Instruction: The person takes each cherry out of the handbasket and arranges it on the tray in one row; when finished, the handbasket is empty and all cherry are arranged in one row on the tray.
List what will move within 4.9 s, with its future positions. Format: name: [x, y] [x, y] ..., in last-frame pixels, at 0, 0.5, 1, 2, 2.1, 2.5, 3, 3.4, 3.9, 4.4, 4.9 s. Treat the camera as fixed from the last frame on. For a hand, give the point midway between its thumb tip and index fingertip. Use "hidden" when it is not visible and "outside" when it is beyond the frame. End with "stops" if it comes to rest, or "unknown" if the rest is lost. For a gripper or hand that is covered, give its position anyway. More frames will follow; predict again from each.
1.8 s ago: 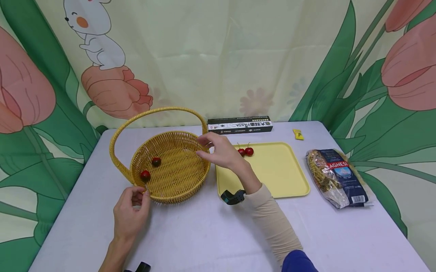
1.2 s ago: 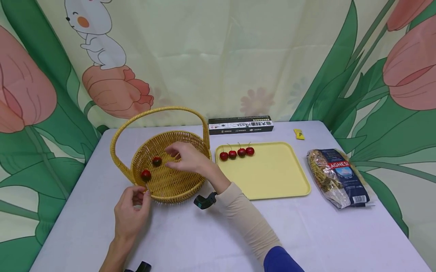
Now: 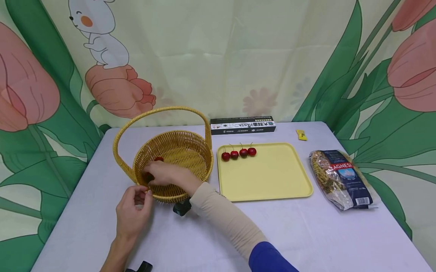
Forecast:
red cherry: [148, 177] [149, 179] [157, 176] [189, 161] [193, 159] [213, 155] [239, 142] [253, 140] [259, 145] [261, 149] [260, 150]
right hand: [147, 181] [148, 185] [155, 178] [189, 162] [193, 162] [214, 157] [241, 143] [254, 141] [262, 144] [263, 149] [263, 150]

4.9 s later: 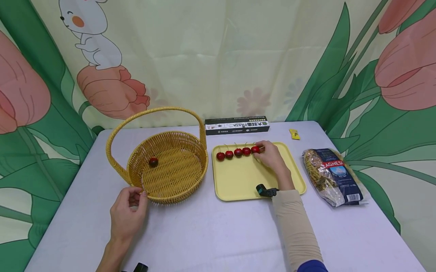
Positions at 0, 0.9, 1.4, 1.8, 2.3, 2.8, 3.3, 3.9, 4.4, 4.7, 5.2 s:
red cherry: [153, 162] [153, 162] [153, 162] [153, 162] [153, 162] [153, 162] [153, 162] [152, 162] [153, 161] [154, 159] [164, 158]
right hand: [258, 149] [251, 139] [228, 141] [204, 146] [174, 145] [163, 146] [155, 152] [151, 168] [153, 166] [155, 165] [164, 161]

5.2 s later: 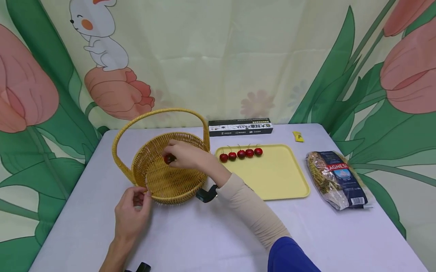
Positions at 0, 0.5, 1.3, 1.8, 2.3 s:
red cherry: [168, 159] [187, 160] [224, 151] [252, 141] [265, 147]
right hand: [168, 161] [186, 164] [224, 154] [252, 143] [267, 146]

